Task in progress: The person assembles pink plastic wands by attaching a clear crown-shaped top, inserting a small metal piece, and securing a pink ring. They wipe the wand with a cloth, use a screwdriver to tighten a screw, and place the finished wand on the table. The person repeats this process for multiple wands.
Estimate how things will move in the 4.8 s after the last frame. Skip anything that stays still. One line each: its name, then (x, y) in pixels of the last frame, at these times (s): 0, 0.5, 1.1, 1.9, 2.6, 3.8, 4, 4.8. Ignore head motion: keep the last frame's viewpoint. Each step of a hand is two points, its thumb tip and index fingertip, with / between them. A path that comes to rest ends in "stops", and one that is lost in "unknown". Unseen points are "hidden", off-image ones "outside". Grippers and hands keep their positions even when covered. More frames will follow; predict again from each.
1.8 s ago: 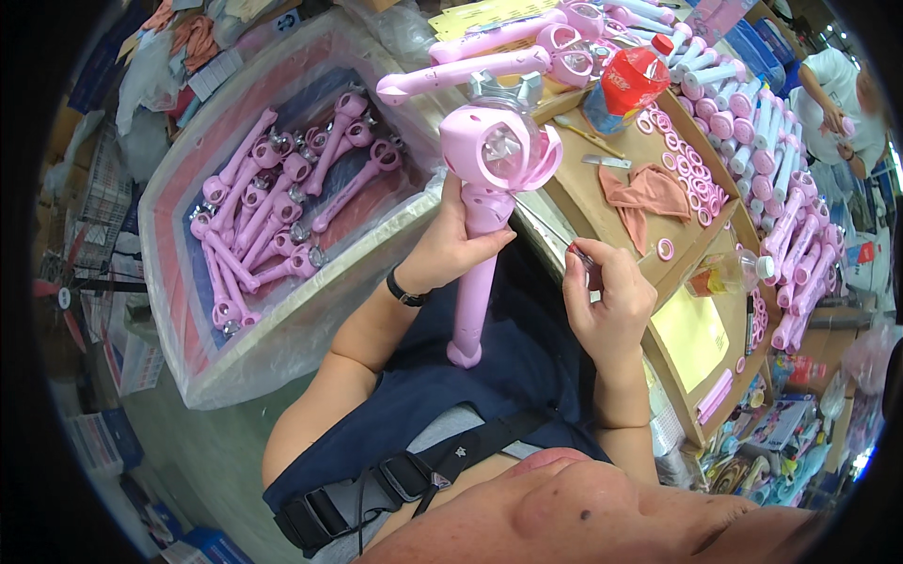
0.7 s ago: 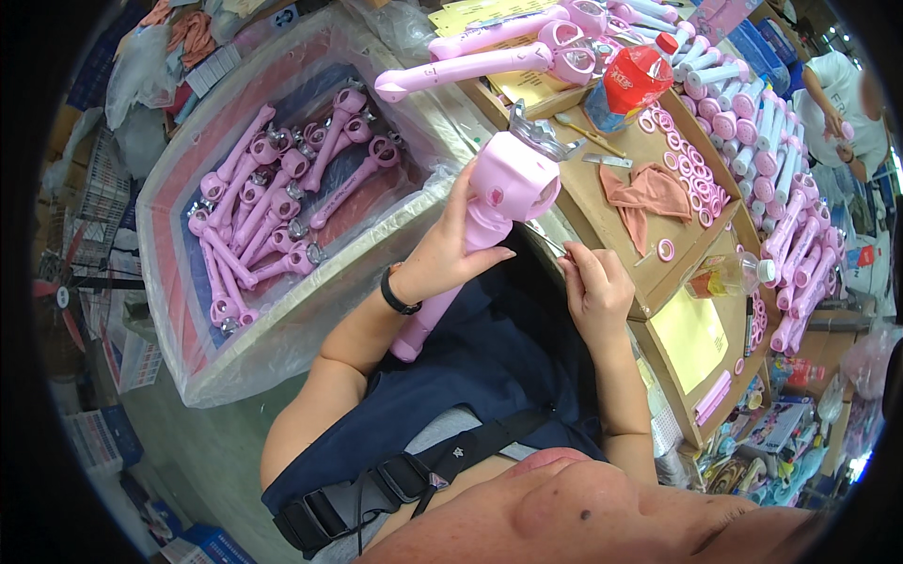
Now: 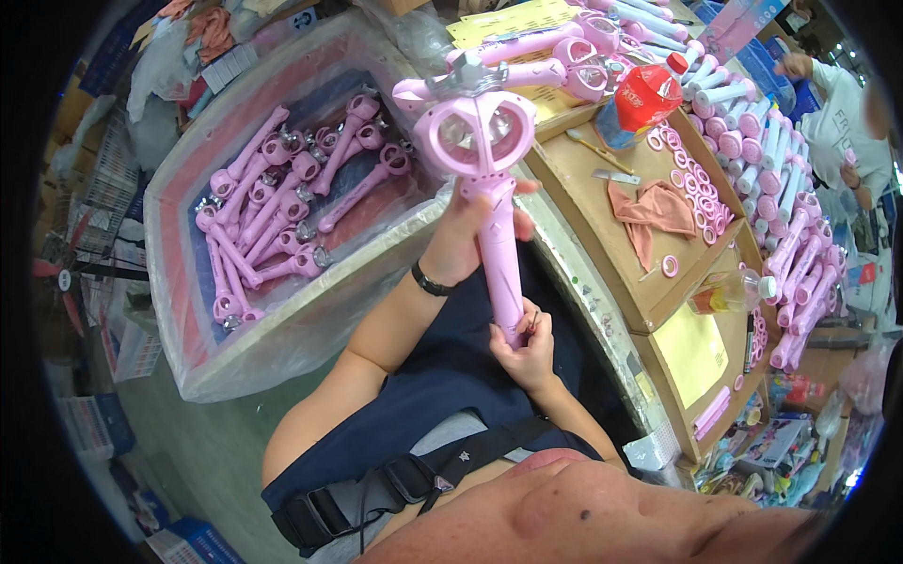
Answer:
pink wand with silver crown: (494, 219) (502, 223) (500, 229) (513, 243) (510, 223) (444, 206) (445, 209) (484, 233)
small red-handled screwdriver: (533, 323) (531, 328) (529, 333) (556, 312) (533, 322) (606, 306) (596, 292) (635, 254)
left hand: (471, 191)/(508, 165) (494, 218)/(518, 182) (511, 233)/(519, 196) (465, 167)/(471, 134) (485, 173)/(456, 143) (350, 162)/(420, 134) (351, 161)/(414, 134) (485, 208)/(492, 189)
right hand: (489, 329)/(522, 320) (490, 331)/(523, 323) (494, 334)/(525, 328) (530, 358)/(542, 343) (527, 331)/(550, 325) (570, 322)/(567, 323) (573, 311)/(553, 319) (647, 258)/(653, 262)

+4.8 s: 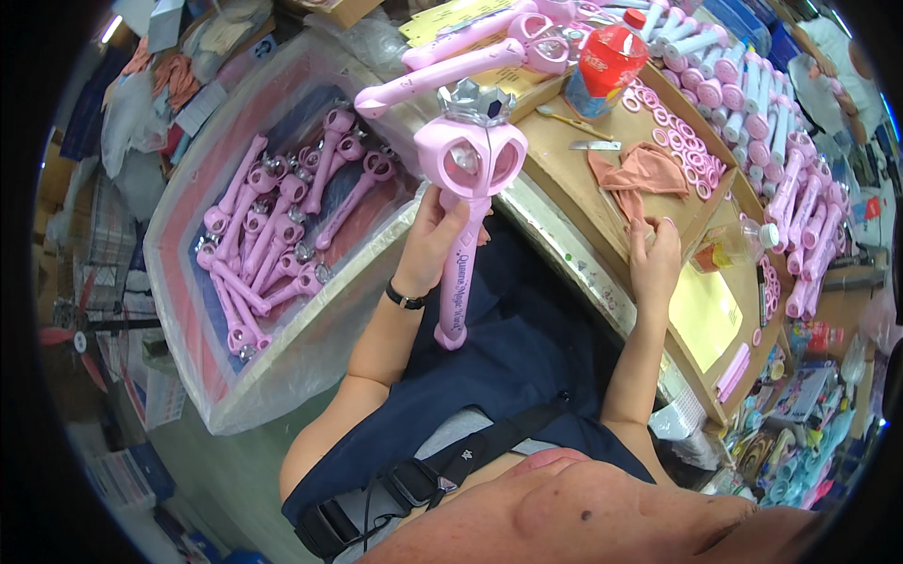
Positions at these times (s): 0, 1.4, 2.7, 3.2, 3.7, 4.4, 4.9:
pink wand with silver crown: (464, 226) (454, 246) (494, 237) (497, 236) (496, 234) (501, 123) (504, 144)
small clear printed sticker: hidden hidden hidden (566, 241) (563, 241) (536, 195) (527, 221)
left hand: (460, 201)/(466, 180) (368, 245)/(395, 182) (410, 250)/(438, 196) (417, 238)/(454, 204) (421, 239)/(460, 205) (441, 127)/(465, 92) (532, 166)/(573, 194)
right hand: (639, 223)/(647, 226) (724, 315)/(734, 305) (657, 278)/(660, 271) (590, 243)/(594, 241) (580, 241)/(589, 239) (548, 258)/(571, 223) (514, 307)/(515, 281)

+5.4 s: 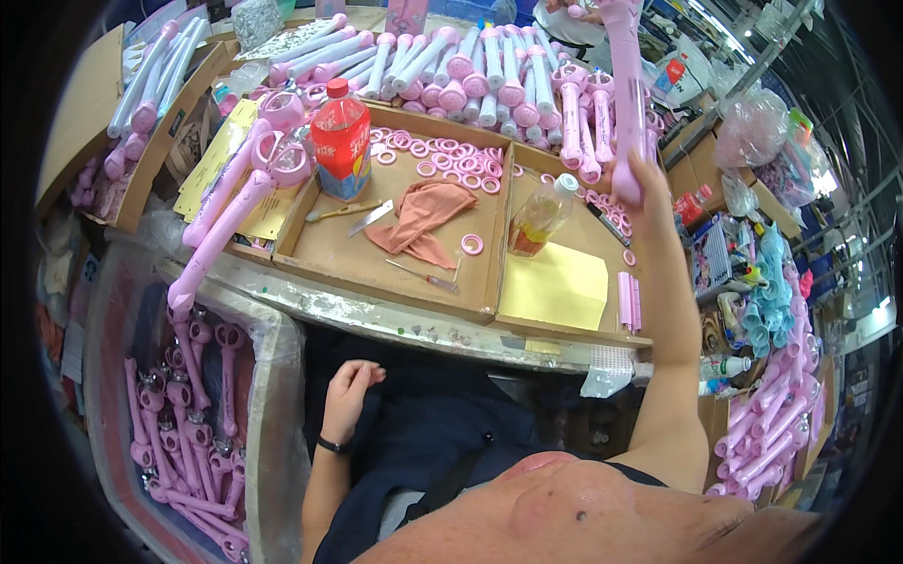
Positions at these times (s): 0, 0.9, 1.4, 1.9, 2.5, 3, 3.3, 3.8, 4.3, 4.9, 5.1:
pink wand with silver crown: (626, 82) (592, 117) stops
clear bottle with white cap: (540, 216) (540, 216) (546, 170) stops
yellow label sheet: (555, 286) (555, 286) (556, 281) (598, 291) (609, 278) (601, 287) (604, 300) (597, 301) (605, 299) (550, 279) (549, 279)
left hand: (367, 365)/(376, 366) (506, 289)/(493, 246) (553, 198)/(532, 147) (523, 274)/(530, 261) (530, 300)/(543, 263) (564, 315)/(583, 263) (594, 340)/(617, 305) (600, 338)/(599, 326) (559, 283)/(542, 275) (565, 291)/(554, 249) (562, 306)/(551, 251)
right hand: (631, 156)/(614, 154) (582, 218)/(589, 207) (606, 269)/(606, 261) (644, 318)/(641, 283) (638, 318)/(652, 282) (622, 331)/(631, 306) (621, 337)/(634, 316) (622, 336)/(626, 327) (654, 296)/(656, 288) (579, 233)/(587, 227) (525, 197)/(556, 165)

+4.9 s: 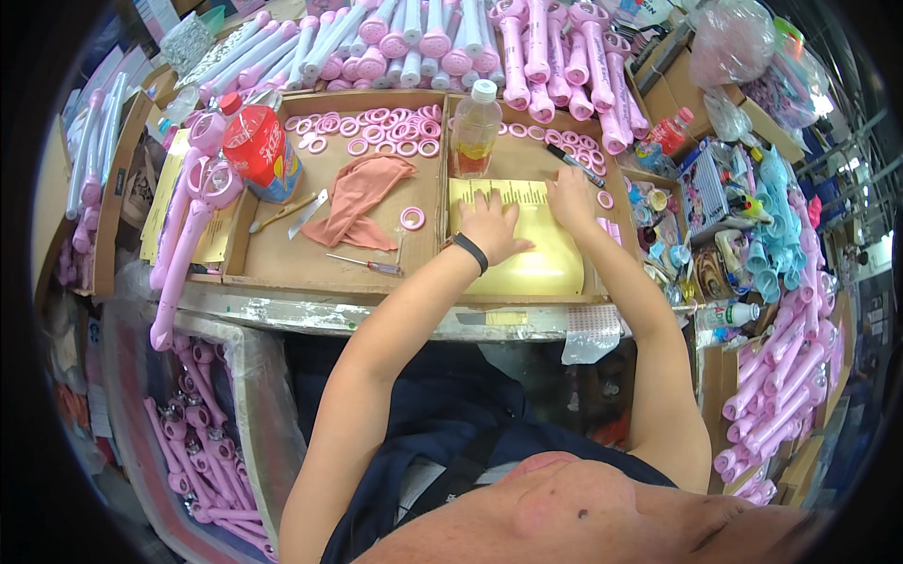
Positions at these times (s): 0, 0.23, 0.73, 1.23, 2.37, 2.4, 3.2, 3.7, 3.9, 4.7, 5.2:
pink wand with silver crown: (232, 393) (232, 393) (232, 393) (232, 393) (261, 377) (261, 378) (233, 349) (377, 300) (351, 272) (377, 287) (362, 261)
salmon-colored cloth: (358, 200) (358, 200) (358, 200) (358, 200) (358, 200) (358, 200) (380, 165) (328, 252) (312, 282) (350, 280) (322, 327)
clear bottle with white cap: (476, 131) (476, 126) (590, 150) (589, 188) (571, 184) (567, 178) (581, 180) stops
yellow label sheet: (516, 237) (513, 238) (514, 225) (496, 234) stops
left hand: (532, 249)/(515, 203) (532, 265)/(514, 205) (524, 252)/(516, 194) (466, 299)/(465, 277) (268, 428)/(261, 427) (268, 427)/(261, 426) (293, 472)/(280, 432) (372, 374)/(386, 358) (378, 373)/(374, 351) (389, 402)/(393, 369) (381, 389)/(372, 359)
right hand: (546, 180)/(555, 171) (468, 153)/(500, 110) (570, 161)/(604, 138) (581, 183)/(604, 165) (529, 205)/(532, 192) (498, 205)/(498, 193) (398, 107)/(394, 107) (313, 204)/(303, 181) (347, 280)/(356, 239) (330, 239)/(328, 235) (312, 294)/(314, 279)

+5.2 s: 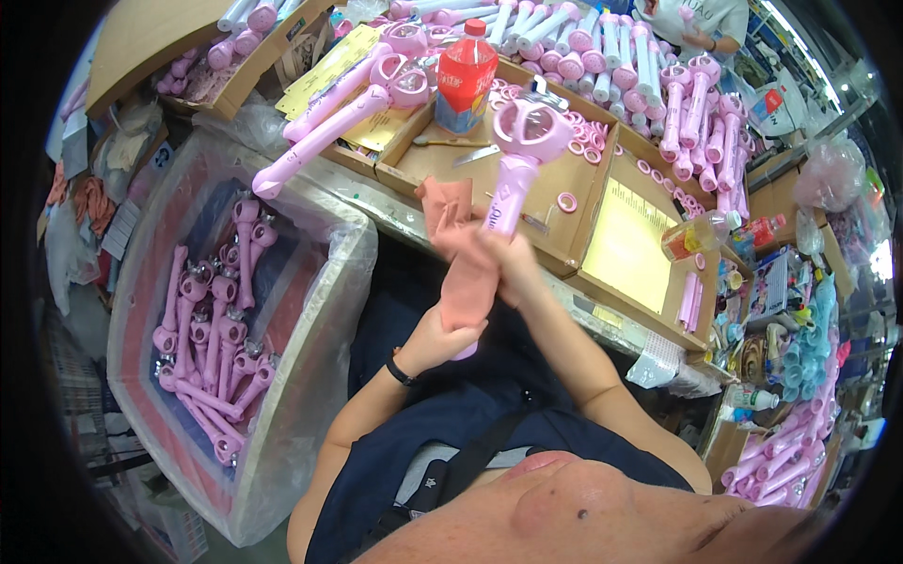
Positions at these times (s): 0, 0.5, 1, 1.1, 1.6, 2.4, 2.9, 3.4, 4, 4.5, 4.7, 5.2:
pink wand with silver crown: (501, 219) (485, 194) (351, 264) (353, 262) (414, 291) (450, 309) (444, 307) (442, 304) (451, 313) (431, 316) (428, 313) (407, 311)
salmon-colored cloth: (463, 251) (435, 292) (466, 325) (499, 316) (545, 234) (506, 245) (478, 236) (496, 260) (531, 249) (509, 260) (484, 284) (532, 223)
left hand: (483, 332)/(482, 304) (401, 282)/(413, 258) (291, 259)/(321, 221) (302, 246)/(330, 217) (443, 269)/(424, 243) (472, 316)/(465, 283) (477, 311)/(438, 272) (467, 299)/(449, 275) (458, 293)/(456, 281) (403, 272)/(458, 272) (393, 269)/(451, 264) (382, 274)/(448, 291)
right hand: (485, 215)/(474, 208) (436, 296)/(451, 263) (480, 303)/(482, 285) (488, 292)/(474, 294) (549, 238)/(525, 224) (517, 217)/(492, 180) (508, 220)/(497, 196) (523, 221)/(480, 221) (510, 231)/(483, 226) (492, 257)/(487, 227) (466, 273)/(487, 223) (538, 183)/(531, 169)

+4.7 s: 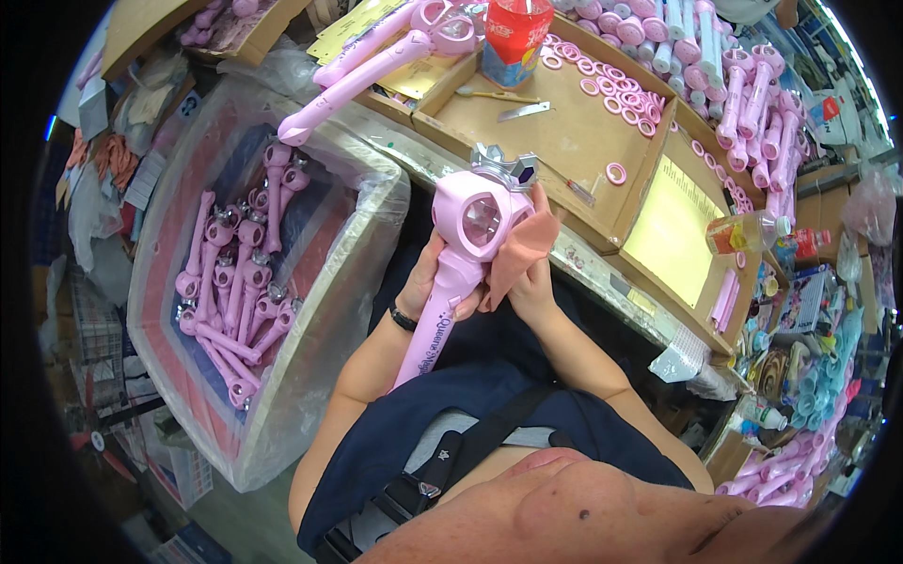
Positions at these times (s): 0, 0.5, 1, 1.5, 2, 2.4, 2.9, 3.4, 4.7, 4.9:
pink wand with silver crown: (456, 278) (435, 273) (444, 276) (444, 276) (437, 275) (427, 276) (438, 274) (401, 275) (403, 277) (420, 278)
salmon-colored cloth: (519, 251) (578, 192) (501, 213) (505, 228) (562, 223) (497, 263) (498, 261) (547, 145) (528, 94) (495, 173)
left hand: (423, 226)/(486, 226) (411, 230)/(480, 255) (420, 231)/(483, 236) (420, 230)/(485, 232) (413, 234)/(481, 258) (390, 224)/(462, 213) (411, 232)/(473, 227) (373, 239)/(447, 245) (377, 242)/(424, 236) (393, 237)/(444, 233)
right hand: (501, 238)/(530, 187) (590, 150)/(584, 135) (495, 214)/(521, 186) (493, 236)/(512, 186) (571, 181)/(573, 164) (495, 240)/(512, 233) (534, 219)/(516, 241) outside (567, 16)/(564, 1) (498, 240)/(477, 211)

